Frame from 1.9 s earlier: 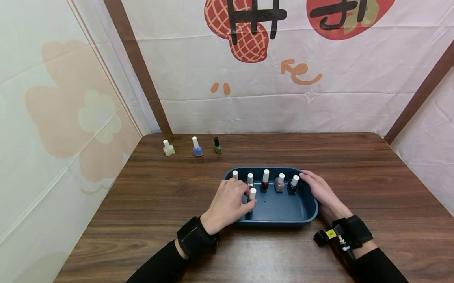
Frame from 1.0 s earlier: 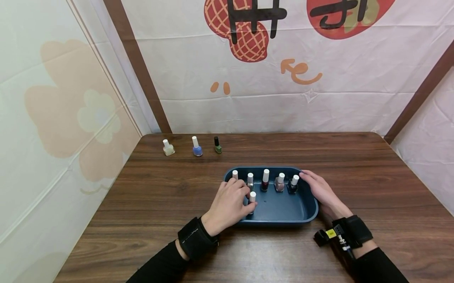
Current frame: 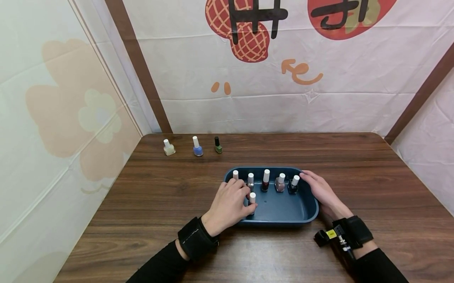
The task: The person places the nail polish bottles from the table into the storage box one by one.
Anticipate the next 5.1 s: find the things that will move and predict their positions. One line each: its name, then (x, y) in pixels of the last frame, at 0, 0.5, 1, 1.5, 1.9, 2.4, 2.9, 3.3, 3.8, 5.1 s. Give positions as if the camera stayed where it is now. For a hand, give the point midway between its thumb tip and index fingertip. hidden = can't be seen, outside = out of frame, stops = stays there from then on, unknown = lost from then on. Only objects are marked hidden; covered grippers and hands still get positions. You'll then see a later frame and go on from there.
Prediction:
left hand: (243, 203) (243, 201) (223, 171) (198, 157) (185, 150) (186, 146) (187, 146) stops

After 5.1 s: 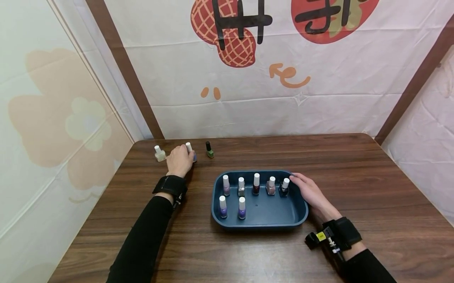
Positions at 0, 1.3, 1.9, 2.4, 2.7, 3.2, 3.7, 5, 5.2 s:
blue nail polish bottle with white cap: (192, 153) (198, 147) (205, 147) (208, 149) (210, 150) (215, 152) (224, 156) (244, 173) (247, 176)
left hand: (181, 152) (188, 149) (195, 151) (198, 152) (200, 153) (205, 155) (213, 159) (233, 176) (236, 179)

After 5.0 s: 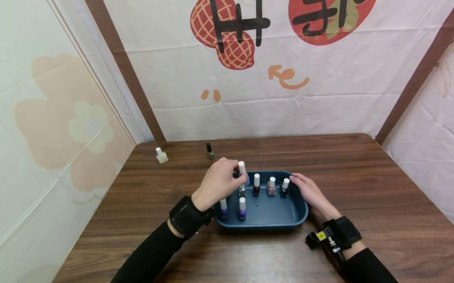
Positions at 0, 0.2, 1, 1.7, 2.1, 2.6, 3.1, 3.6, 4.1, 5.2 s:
blue nail polish bottle with white cap: (243, 173) (246, 176) (255, 194) (259, 205) stops
left hand: (233, 176) (236, 179) (247, 197) (250, 205) (251, 206) (251, 205) (251, 205) (251, 204) (251, 204) (238, 172)

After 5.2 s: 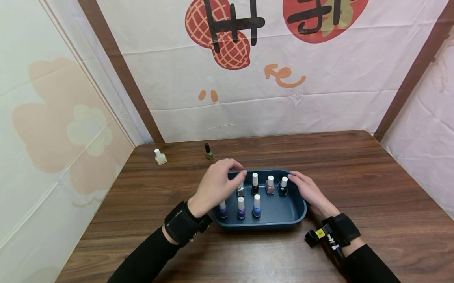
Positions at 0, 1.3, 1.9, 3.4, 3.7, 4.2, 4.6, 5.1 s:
left hand: (235, 171) (194, 148) (198, 150) stops

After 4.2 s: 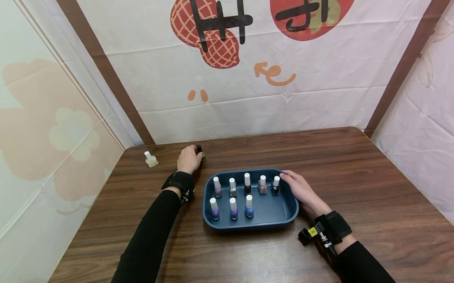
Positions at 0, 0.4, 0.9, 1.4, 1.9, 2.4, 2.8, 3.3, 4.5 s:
green nail polish bottle with black cap: (201, 153) (201, 153) (202, 152) (203, 152) (205, 150) (212, 150) (219, 153) (227, 157) (248, 174)
left hand: (191, 152) (191, 152) (191, 153) (193, 152) (196, 151) (203, 152) (208, 155) (217, 159) (237, 175)

